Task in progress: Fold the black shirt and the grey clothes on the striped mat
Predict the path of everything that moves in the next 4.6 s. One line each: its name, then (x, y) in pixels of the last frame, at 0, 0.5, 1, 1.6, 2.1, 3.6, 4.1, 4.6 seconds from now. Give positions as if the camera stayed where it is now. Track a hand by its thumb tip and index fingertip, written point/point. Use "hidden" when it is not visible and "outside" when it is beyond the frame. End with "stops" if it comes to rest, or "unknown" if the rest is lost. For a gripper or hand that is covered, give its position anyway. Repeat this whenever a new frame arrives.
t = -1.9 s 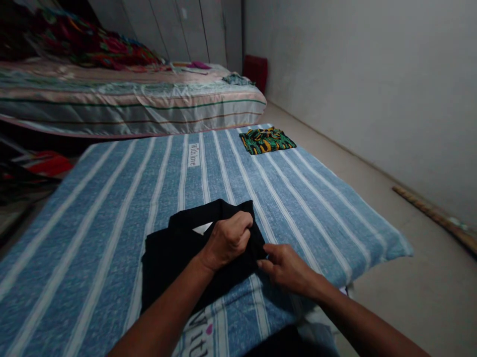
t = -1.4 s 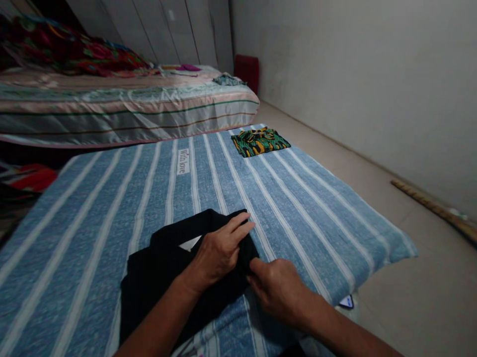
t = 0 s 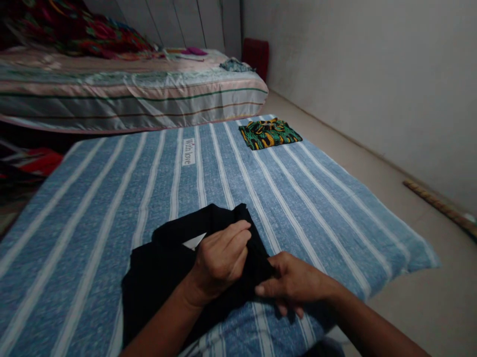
black collared shirt: (185, 270) (205, 280) (212, 283) (204, 286) (207, 285) (200, 304) (195, 311) (200, 305)
left hand: (241, 242)/(253, 238) (160, 271)/(167, 260) outside/(138, 352) outside outside outside outside outside
right hand: (258, 296)/(264, 295) (256, 285)/(260, 287) (260, 297)/(266, 282) (264, 283)/(275, 287) (266, 286)/(282, 292) (258, 274)/(265, 270) (149, 288)/(155, 279) (152, 277)/(159, 275)

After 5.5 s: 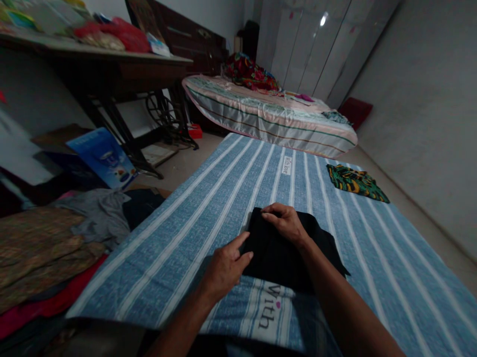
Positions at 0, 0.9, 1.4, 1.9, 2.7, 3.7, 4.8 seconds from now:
left hand: (252, 253)/(250, 236) (251, 256)/(244, 258) (249, 257)/(244, 258) (250, 258)/(243, 260) (249, 253)/(243, 261) (257, 246)/(262, 238) (258, 231)/(261, 222)
right hand: (263, 215)/(264, 217) (258, 213)/(256, 217) (252, 220)/(246, 219) (257, 221)/(250, 222) (258, 219)/(250, 219) (252, 216)/(246, 214) (313, 265)/(318, 245)

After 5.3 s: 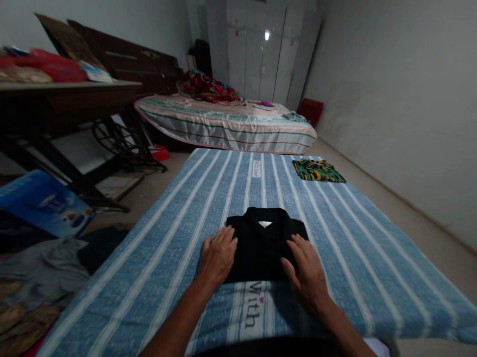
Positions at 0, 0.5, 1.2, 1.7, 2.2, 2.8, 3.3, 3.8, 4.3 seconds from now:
right hand: (285, 260)/(287, 243) (276, 256)/(276, 247) (280, 251)/(271, 238) (278, 251)/(272, 233) (277, 251)/(273, 234) (276, 251)/(273, 234) (274, 252)/(271, 238) (274, 252)/(269, 241) (275, 251)/(269, 242)

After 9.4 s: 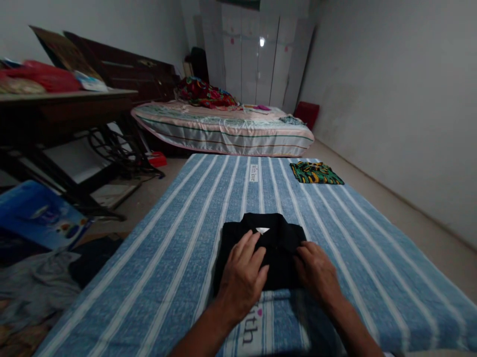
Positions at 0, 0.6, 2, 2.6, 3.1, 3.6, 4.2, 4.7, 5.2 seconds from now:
left hand: (261, 264)/(266, 252) (264, 251)/(267, 251) (265, 248)/(268, 239) (255, 256)/(251, 238) (242, 257)/(245, 246) (270, 285)/(279, 268) (274, 290)/(280, 268) (276, 291)/(280, 268) (276, 287)/(280, 267)
right hand: (298, 255)/(295, 255) (284, 252)/(281, 254) (280, 258)/(272, 255) (274, 259)/(272, 255) (276, 265)/(272, 256) (288, 278)/(277, 271) (314, 264)/(306, 262) (312, 254)/(307, 256) (309, 251)/(305, 253)

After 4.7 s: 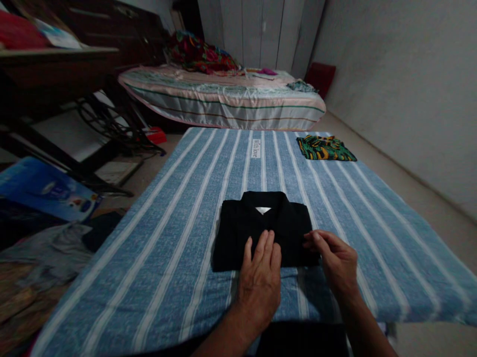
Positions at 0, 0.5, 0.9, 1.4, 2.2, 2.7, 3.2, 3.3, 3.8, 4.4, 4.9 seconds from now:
left hand: (274, 268)/(279, 247) (274, 265)/(279, 246) (276, 262)/(281, 245) (275, 262)/(283, 239) (274, 261)/(284, 240) (266, 264)/(281, 239) (274, 261)/(280, 246) (276, 262)/(280, 247) (277, 203)/(281, 204) (276, 199)/(281, 194) (275, 200)/(280, 196)
right hand: (314, 235)/(309, 237) (311, 233)/(306, 233) (301, 233)/(298, 230) (271, 222)/(269, 222) (254, 212)/(258, 215) (243, 193)/(241, 201) (286, 189)/(284, 189) (289, 190)/(286, 193) (291, 194)/(287, 197) (285, 196)/(284, 196) (289, 198)/(283, 203)

